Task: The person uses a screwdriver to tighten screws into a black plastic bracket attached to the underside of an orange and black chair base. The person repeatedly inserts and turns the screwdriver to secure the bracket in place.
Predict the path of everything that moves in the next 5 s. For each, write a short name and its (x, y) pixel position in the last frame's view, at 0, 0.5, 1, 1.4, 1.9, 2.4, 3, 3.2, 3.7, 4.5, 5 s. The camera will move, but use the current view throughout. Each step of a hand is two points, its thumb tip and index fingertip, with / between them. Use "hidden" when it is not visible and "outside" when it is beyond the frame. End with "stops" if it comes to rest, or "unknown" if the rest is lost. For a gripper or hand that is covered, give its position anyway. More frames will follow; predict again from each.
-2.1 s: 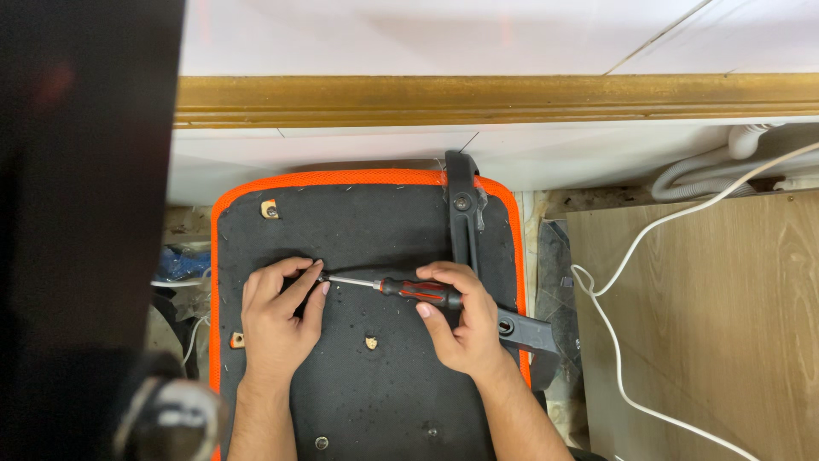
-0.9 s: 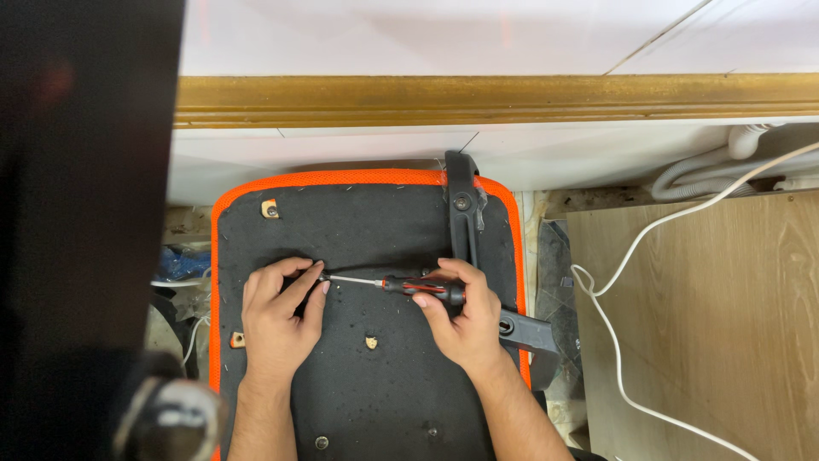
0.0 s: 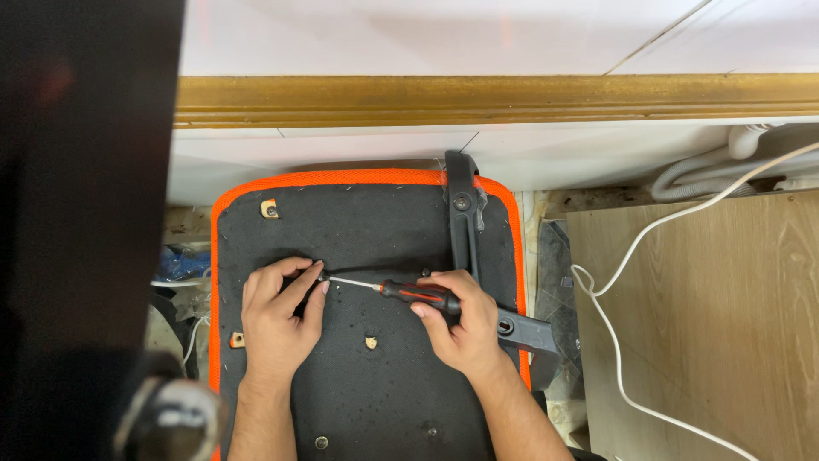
red and black screwdriver: (399, 291) (397, 288) (398, 275) (418, 264) (418, 262) (418, 265) (416, 266) (416, 266) (417, 266) (469, 287) (484, 314)
left hand: (325, 284)/(320, 265) (324, 285)/(318, 264) (318, 287)/(311, 262) (315, 288)/(309, 277) (311, 286)/(310, 279) (323, 291)/(309, 281) (320, 286)/(308, 282) (320, 285)/(307, 280) (312, 278)/(298, 273) (395, 303)/(394, 296) (412, 315)/(411, 284)
right hand: (414, 302)/(436, 276) (414, 299)/(433, 264) (439, 284)/(435, 273) (475, 271)/(470, 260) (476, 270)/(473, 257) (472, 271)/(471, 256) (471, 271)/(470, 256) (470, 272)/(469, 256) (469, 271)/(470, 255) (497, 312)/(528, 286) (497, 350)/(534, 314)

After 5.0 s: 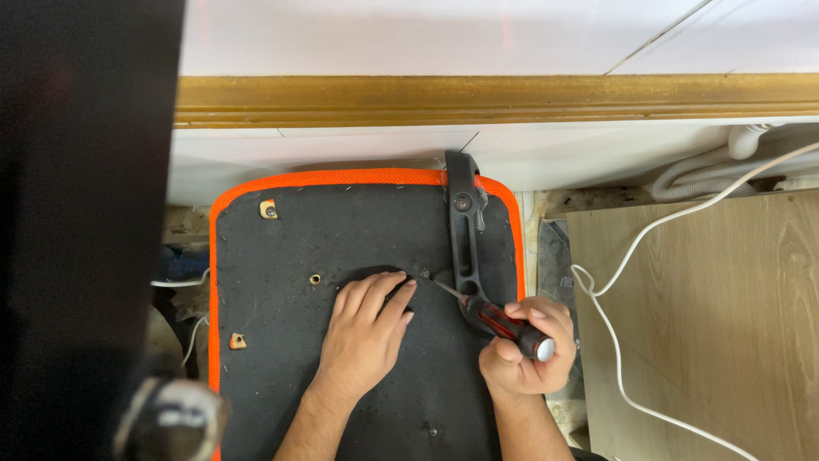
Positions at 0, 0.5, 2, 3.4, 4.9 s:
red and black screwdriver: (486, 315) (479, 317) (472, 298) (463, 305) (462, 292)
left hand: (414, 316)/(412, 285) (430, 328)/(415, 271) (429, 328)/(419, 273) (428, 332)/(431, 293) (428, 332)/(423, 291)
right hand: (499, 351)/(536, 315) (476, 354)/(517, 316) (498, 324)/(497, 283) (466, 346)/(476, 291) (424, 280)/(441, 258)

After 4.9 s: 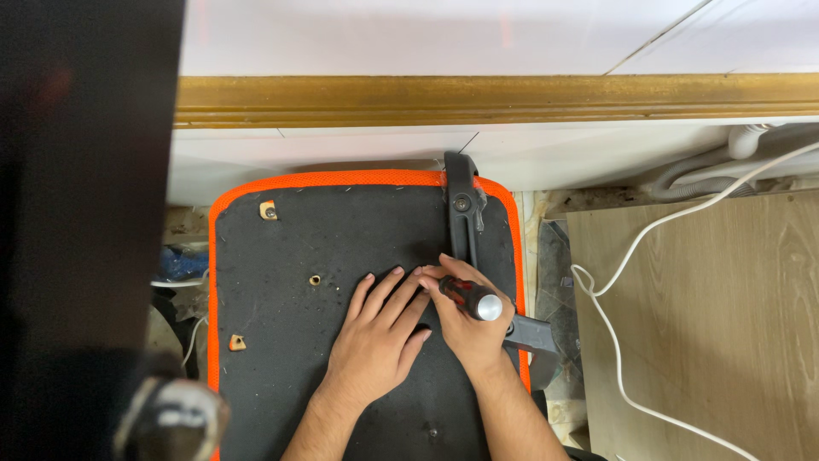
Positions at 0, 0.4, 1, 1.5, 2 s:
red and black screwdriver: (463, 293) (443, 293) (434, 285) (461, 265) (456, 273)
right hand: (425, 280)/(441, 258) (417, 280)/(426, 267) (431, 281)/(429, 269) (437, 275)/(429, 268) (428, 276)/(435, 271)

